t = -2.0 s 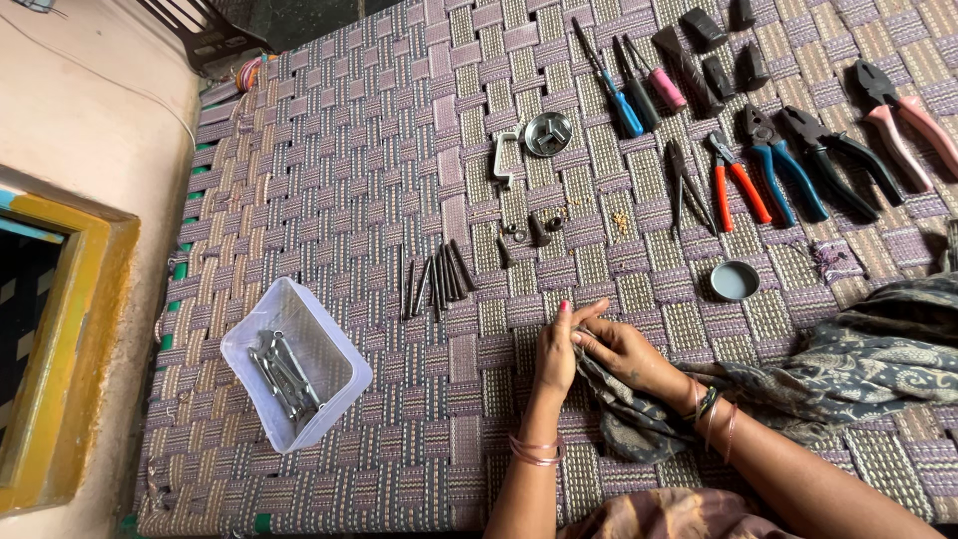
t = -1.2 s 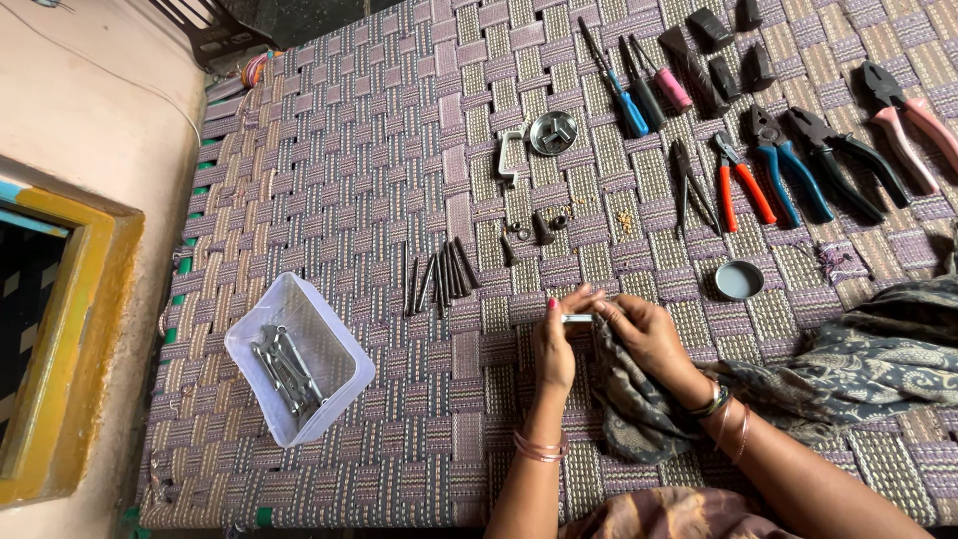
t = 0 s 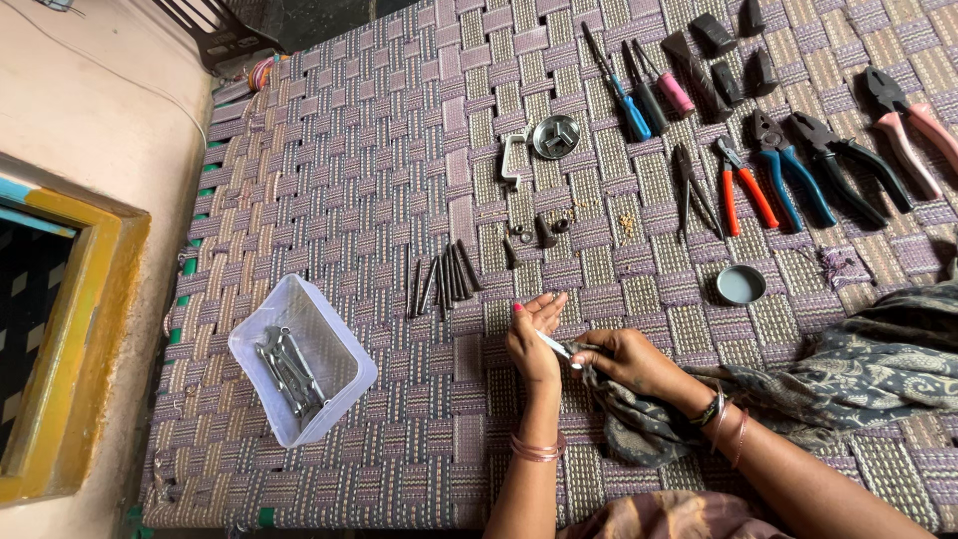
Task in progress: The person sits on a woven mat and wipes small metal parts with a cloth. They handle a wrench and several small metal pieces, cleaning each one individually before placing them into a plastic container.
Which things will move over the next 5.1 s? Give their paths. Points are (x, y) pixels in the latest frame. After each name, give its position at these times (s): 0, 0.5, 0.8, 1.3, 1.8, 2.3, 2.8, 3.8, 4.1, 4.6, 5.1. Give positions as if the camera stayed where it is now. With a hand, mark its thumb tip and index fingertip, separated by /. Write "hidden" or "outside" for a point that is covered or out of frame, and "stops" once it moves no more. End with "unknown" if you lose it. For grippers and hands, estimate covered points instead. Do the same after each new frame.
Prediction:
small silver wrench: (554, 346) (554, 325) (550, 307) (614, 318) (612, 308) (621, 306) (610, 311) (611, 312) (605, 317) (608, 314) (584, 297)
left hand: (515, 307)/(548, 299) (538, 302)/(574, 292) (553, 313)/(588, 307) (616, 333)/(628, 357) (598, 315)/(609, 349) (598, 320)/(607, 348) (589, 323)/(598, 354) (588, 317)/(591, 350) (580, 317)/(589, 348) (587, 320)/(594, 352) (560, 312)/(582, 339)
right hand: (578, 355)/(572, 349) (573, 354)/(578, 347) (583, 341)/(586, 342) (618, 303)/(601, 309) (627, 291)/(614, 297) (614, 307)/(613, 317) (611, 314)/(608, 325) (636, 288)/(628, 312) (623, 301)/(607, 311) (639, 296)/(623, 303) (593, 342)/(586, 317)

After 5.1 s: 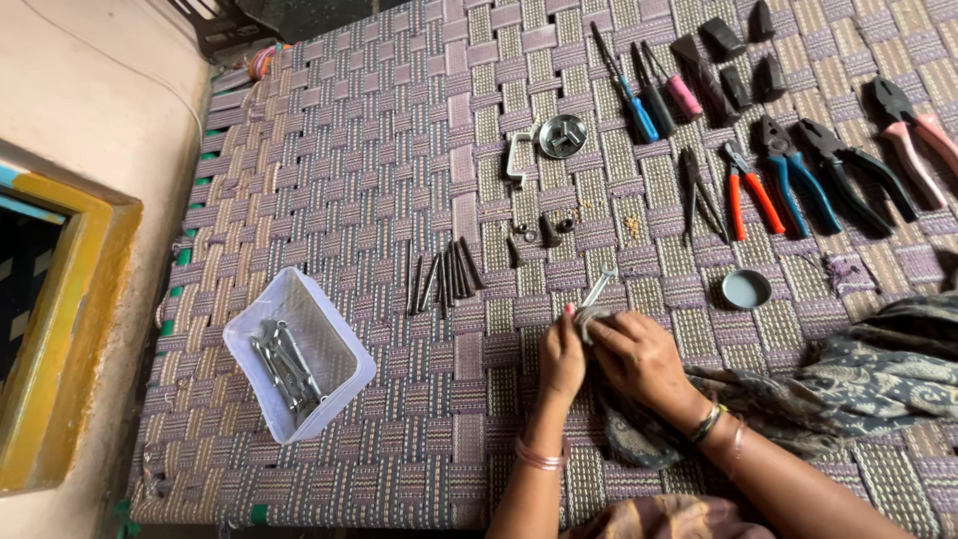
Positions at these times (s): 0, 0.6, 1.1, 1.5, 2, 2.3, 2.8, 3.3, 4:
small silver wrench: (591, 298) (580, 300) (607, 299) (606, 303) (587, 313) (587, 312) (585, 310) (577, 313) (587, 314)
left hand: (567, 312)/(588, 340) (555, 313)/(573, 345) (581, 317)/(595, 339) (577, 317)/(588, 346) (570, 311)/(581, 344) (569, 308)/(579, 343) (557, 300)/(568, 342) (554, 305)/(574, 337) (582, 328)/(585, 321)
right hand: (600, 343)/(595, 317) (621, 324)/(610, 292) (607, 333)/(605, 313) (607, 332)/(603, 308) (612, 322)/(604, 297) (617, 319)/(606, 300) (596, 340)/(583, 315) (602, 319)/(592, 294) (612, 313)/(603, 288)

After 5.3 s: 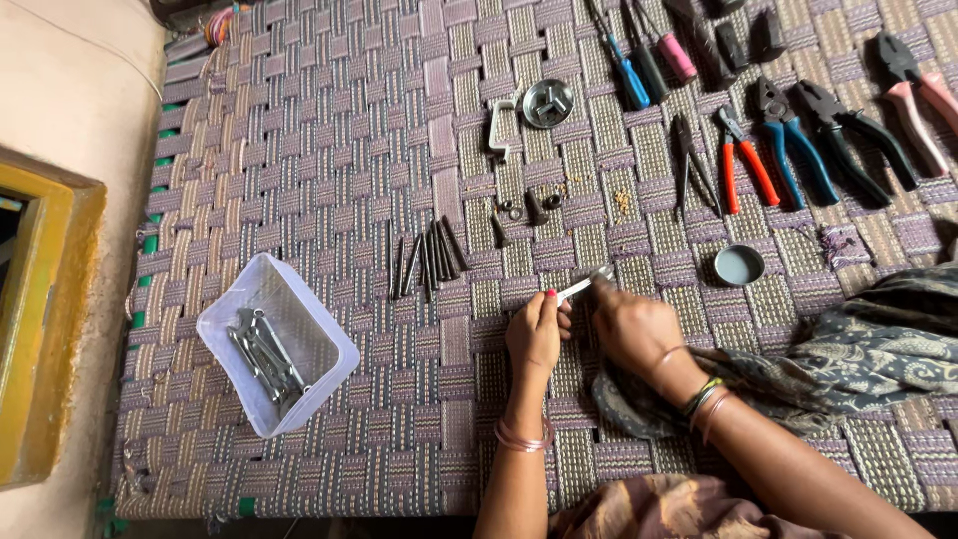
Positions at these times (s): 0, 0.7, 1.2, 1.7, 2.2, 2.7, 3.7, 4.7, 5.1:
small silver wrench: (573, 289) (573, 295) (581, 288) (579, 290) (581, 286) (576, 292) (588, 287) (259, 349) (260, 347)
dark patterned cloth: (825, 367) (824, 367) (822, 366) (822, 366) (821, 362) (823, 368) (806, 379) (657, 388) (654, 386)
left hand: (549, 295)/(565, 311) (552, 298)/(566, 315) (553, 295)/(557, 306) (558, 299)/(570, 318) (563, 292)/(559, 312) (571, 304)/(567, 306) (566, 301)/(565, 307) (257, 353)/(267, 353) (264, 355)/(263, 352)
right hand: (597, 311)/(591, 278) (596, 304)/(595, 291) (580, 317)/(576, 302) (606, 293)/(599, 276) (584, 312)/(582, 294) (600, 298)/(591, 275) (589, 329)/(583, 315) (602, 307)/(598, 285) (601, 306)/(597, 284)

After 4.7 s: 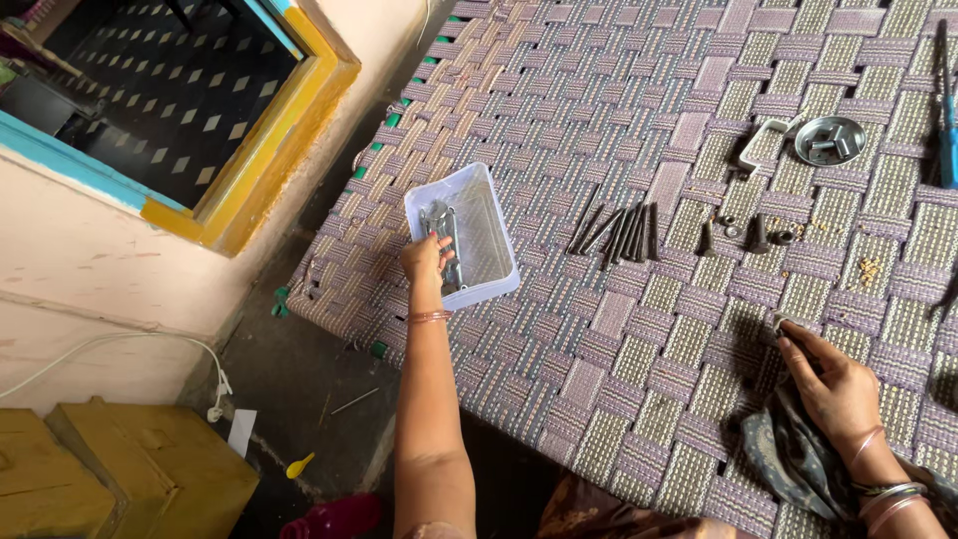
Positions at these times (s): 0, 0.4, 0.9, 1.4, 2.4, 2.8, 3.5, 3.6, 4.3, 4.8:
dark patterned cloth: (801, 457) (801, 453) outside outside outside outside outside outside outside outside
small round steel dish: (828, 142) (828, 142) (828, 142) (828, 142) (846, 128) (862, 202) (753, 295) (751, 294) (744, 295) (839, 281)
left hand: (435, 233)/(440, 236) (441, 235)/(440, 233) (671, 257)/(667, 250) (735, 260)/(713, 242) (870, 154)/(854, 94) (874, 234)/(872, 178) (767, 321)/(750, 261) (761, 312)/(738, 261) (715, 294)/(708, 289) (808, 280)/(796, 273)
right hand: (784, 350)/(788, 329) (785, 347)/(789, 326) (803, 343)/(823, 316) (780, 342)/(813, 310) (805, 332)/(818, 302) (802, 332)/(815, 302) (833, 333)/(842, 308) (835, 331)/(844, 308) (829, 331)/(838, 311) (833, 333)/(847, 312)

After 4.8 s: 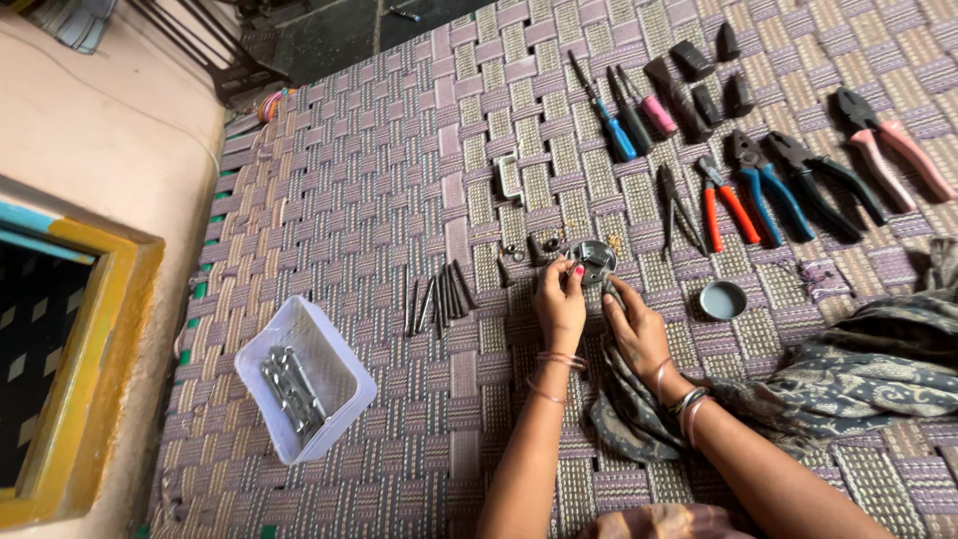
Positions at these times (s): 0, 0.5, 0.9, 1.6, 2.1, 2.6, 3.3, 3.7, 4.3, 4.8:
small shiny metal piece: (573, 266) (571, 300) (567, 317) (567, 320) (570, 319) (574, 318) (595, 307) (603, 311) stops
left hand: (578, 268)/(569, 266) (568, 311)/(574, 296) (570, 326)/(576, 313) (571, 335)/(580, 318) (570, 334)/(578, 317) (571, 332)/(578, 315) (597, 317)/(585, 306) (608, 321)/(597, 297) stops
right hand: (608, 301)/(610, 280) (584, 332)/(579, 297) (582, 334)/(577, 304) (581, 342)/(573, 317) (585, 332)/(591, 322) (586, 329)/(592, 315) (606, 313)/(606, 329) (611, 308)/(618, 325) (609, 315)/(597, 317) (615, 306)/(604, 312)

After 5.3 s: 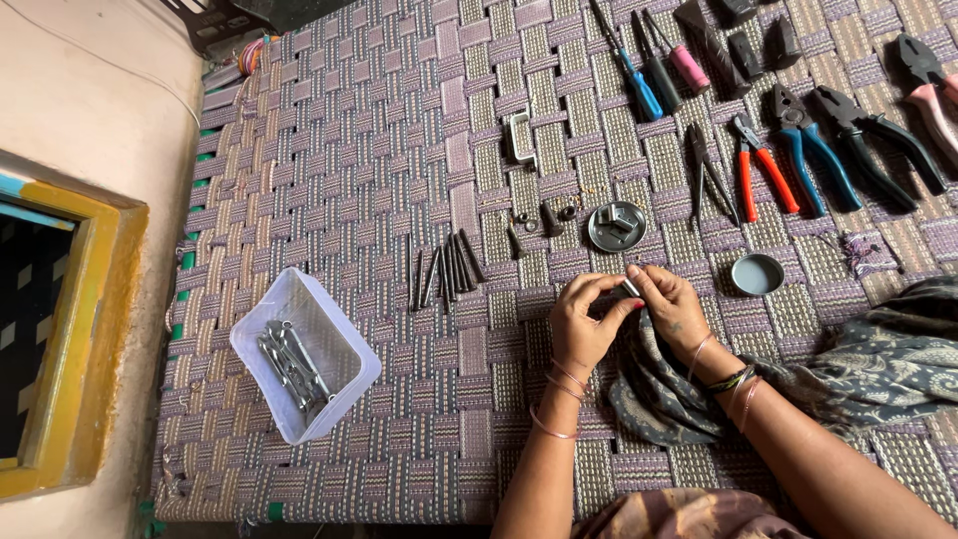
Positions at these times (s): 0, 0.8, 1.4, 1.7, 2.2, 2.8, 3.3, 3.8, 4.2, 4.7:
small shiny metal piece: (629, 287) (624, 284) (614, 280) (612, 277) (612, 280) (614, 291) (606, 286) (609, 287) (597, 285) (598, 281)
left hand: (639, 300)/(621, 280) (628, 296)/(618, 272) (617, 288)/(604, 267) (614, 289)/(605, 268) (611, 296)/(617, 259) (604, 291)/(607, 282) (595, 285)/(591, 275) (602, 288)/(607, 290) (588, 279)/(590, 277) (591, 284)/(597, 266)
right hand: (635, 274)/(638, 297) (632, 276)/(634, 297) (622, 285)/(611, 285) (625, 280)/(620, 296) (624, 286)/(617, 278) (626, 285)/(620, 288) (618, 287)/(612, 283) (623, 280)/(623, 291) (615, 293)/(607, 283) (613, 285)/(619, 300)

